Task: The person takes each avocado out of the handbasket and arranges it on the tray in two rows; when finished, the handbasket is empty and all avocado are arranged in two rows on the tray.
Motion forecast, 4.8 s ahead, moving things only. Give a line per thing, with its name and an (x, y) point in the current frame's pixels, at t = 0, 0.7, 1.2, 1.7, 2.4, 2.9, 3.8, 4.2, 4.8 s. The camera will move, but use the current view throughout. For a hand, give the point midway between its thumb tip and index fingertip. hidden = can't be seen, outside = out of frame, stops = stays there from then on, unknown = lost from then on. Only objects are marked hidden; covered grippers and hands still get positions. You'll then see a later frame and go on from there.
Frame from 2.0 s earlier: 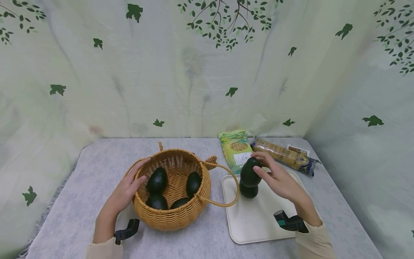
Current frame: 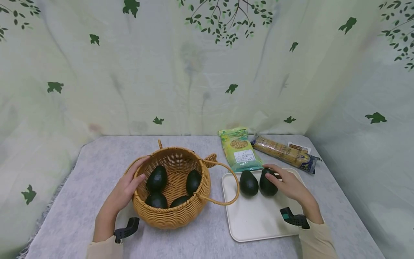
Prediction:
right hand: (258, 170) (259, 170) (258, 170) (258, 171) (257, 171) (254, 160) (218, 149) (201, 150) (181, 154)

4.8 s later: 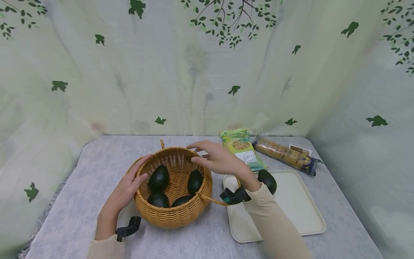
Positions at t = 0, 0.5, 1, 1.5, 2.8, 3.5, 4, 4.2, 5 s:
right hand: (184, 154) (171, 157) (158, 161) (152, 163) (153, 172) (154, 173) (156, 178) stops

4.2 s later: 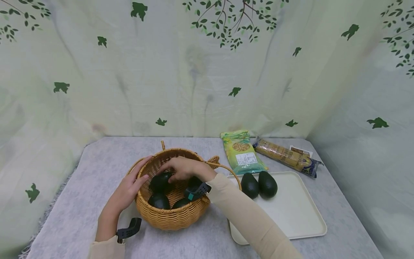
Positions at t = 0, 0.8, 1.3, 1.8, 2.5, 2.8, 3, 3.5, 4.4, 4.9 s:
dark green avocado: (161, 182) (163, 182) (165, 182) (166, 179) (169, 176) (170, 176) (172, 176) (181, 173) (196, 170) (209, 168)
right hand: (157, 178) (156, 178) (156, 175) (158, 172) (165, 169) (168, 168) (170, 167) (179, 164) (197, 162) (211, 161)

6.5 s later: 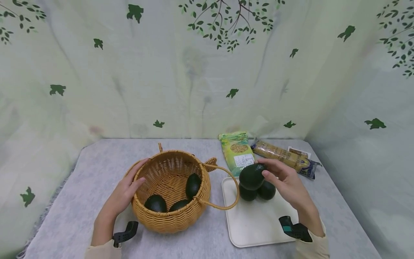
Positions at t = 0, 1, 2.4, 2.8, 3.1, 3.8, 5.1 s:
dark green avocado: (253, 176) (273, 174) (287, 178) (287, 181) (287, 182) stops
right hand: (254, 166) (278, 164) (286, 166) (284, 170) (282, 170) (277, 171) (276, 174)

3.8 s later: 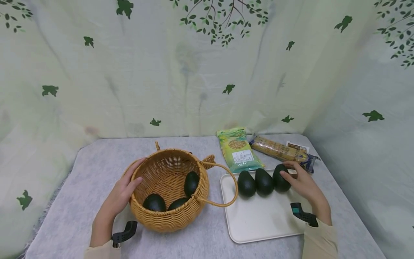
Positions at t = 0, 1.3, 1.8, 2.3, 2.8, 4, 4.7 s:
right hand: (275, 166) (274, 170) (274, 172) (273, 171) (275, 170) (256, 155) (232, 148)

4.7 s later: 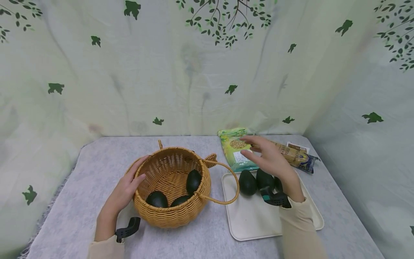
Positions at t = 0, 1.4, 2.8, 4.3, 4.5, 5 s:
right hand: (234, 147) (193, 152) (155, 173) (148, 195) (148, 195) (152, 197)

